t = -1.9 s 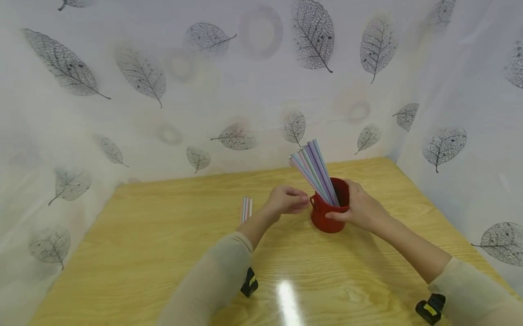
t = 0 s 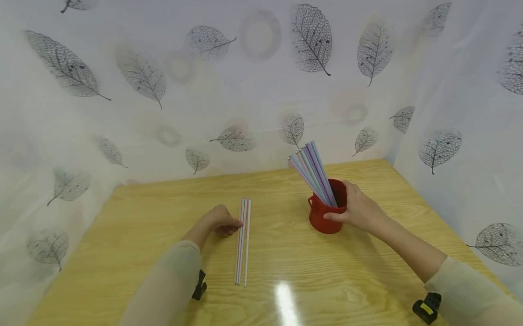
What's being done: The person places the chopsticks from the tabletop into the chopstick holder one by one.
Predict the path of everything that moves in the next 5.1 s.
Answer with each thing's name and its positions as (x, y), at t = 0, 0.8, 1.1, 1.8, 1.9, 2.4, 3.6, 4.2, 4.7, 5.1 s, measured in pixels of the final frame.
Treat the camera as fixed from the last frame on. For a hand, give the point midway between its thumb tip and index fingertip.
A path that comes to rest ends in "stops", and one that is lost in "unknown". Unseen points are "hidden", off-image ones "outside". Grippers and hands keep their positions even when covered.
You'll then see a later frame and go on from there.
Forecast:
orange chopstick: (239, 242) (242, 242) (242, 242) (239, 244) (239, 242) (251, 228) (277, 183) (287, 180) (298, 179) (304, 182)
left hand: (239, 228) (241, 229) (242, 229) (239, 223) (239, 220) (252, 207) (266, 173) (280, 174) (297, 176) (306, 180)

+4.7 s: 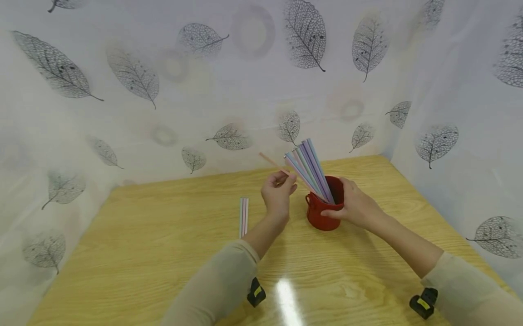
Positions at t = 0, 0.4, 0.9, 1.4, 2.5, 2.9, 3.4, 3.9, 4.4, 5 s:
orange chopstick: (294, 177) (300, 180) stops
light green chopstick: (241, 220) (241, 220) (241, 220) (241, 220) (241, 220) (241, 220) (241, 220) (241, 220) (240, 240) (240, 237)
left hand: (293, 174) (302, 178) (308, 185) (304, 193) (284, 227) (263, 225) (245, 229) (242, 231) (242, 232) (244, 224)

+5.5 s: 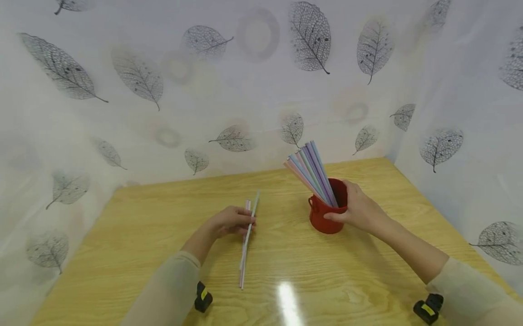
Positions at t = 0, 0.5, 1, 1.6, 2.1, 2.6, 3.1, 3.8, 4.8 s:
light green chopstick: (249, 230) (265, 211) (274, 195) (280, 185) (293, 184) (304, 186) (310, 186) (313, 193) (313, 193)
left hand: (255, 220) (265, 206) (269, 191) (278, 182) (294, 183) (310, 189) (311, 189) (295, 203) (250, 215)

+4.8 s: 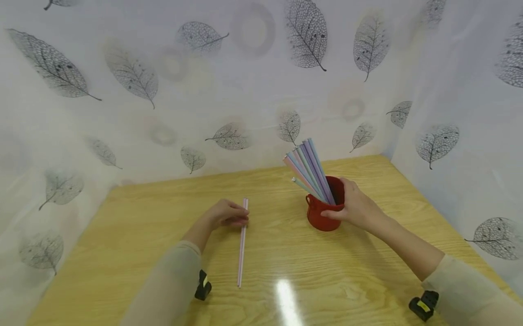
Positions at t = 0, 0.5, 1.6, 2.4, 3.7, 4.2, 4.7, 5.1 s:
pink chopstick: (242, 243) (241, 243) (243, 231) (260, 198) (293, 181) (301, 189) (309, 193) (308, 192)
left hand: (247, 214) (242, 222) (243, 212) (247, 187) (287, 176) (294, 187) (300, 191) (291, 202)

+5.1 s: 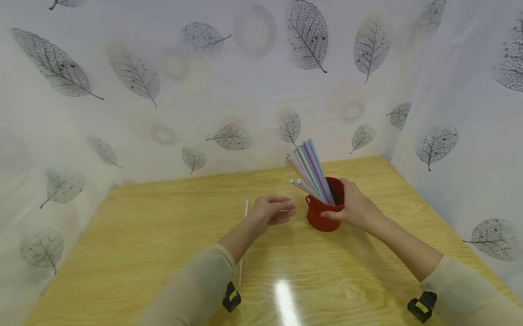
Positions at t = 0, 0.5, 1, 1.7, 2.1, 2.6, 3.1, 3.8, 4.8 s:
pale pinkish-white chopstick: (244, 241) (244, 241) (244, 241) (245, 242) (249, 230) (253, 202) (254, 184) (280, 179) hidden
left hand: (292, 202) (273, 214) (248, 218) (247, 231) (249, 220) (244, 195) (241, 179) (271, 174) unknown

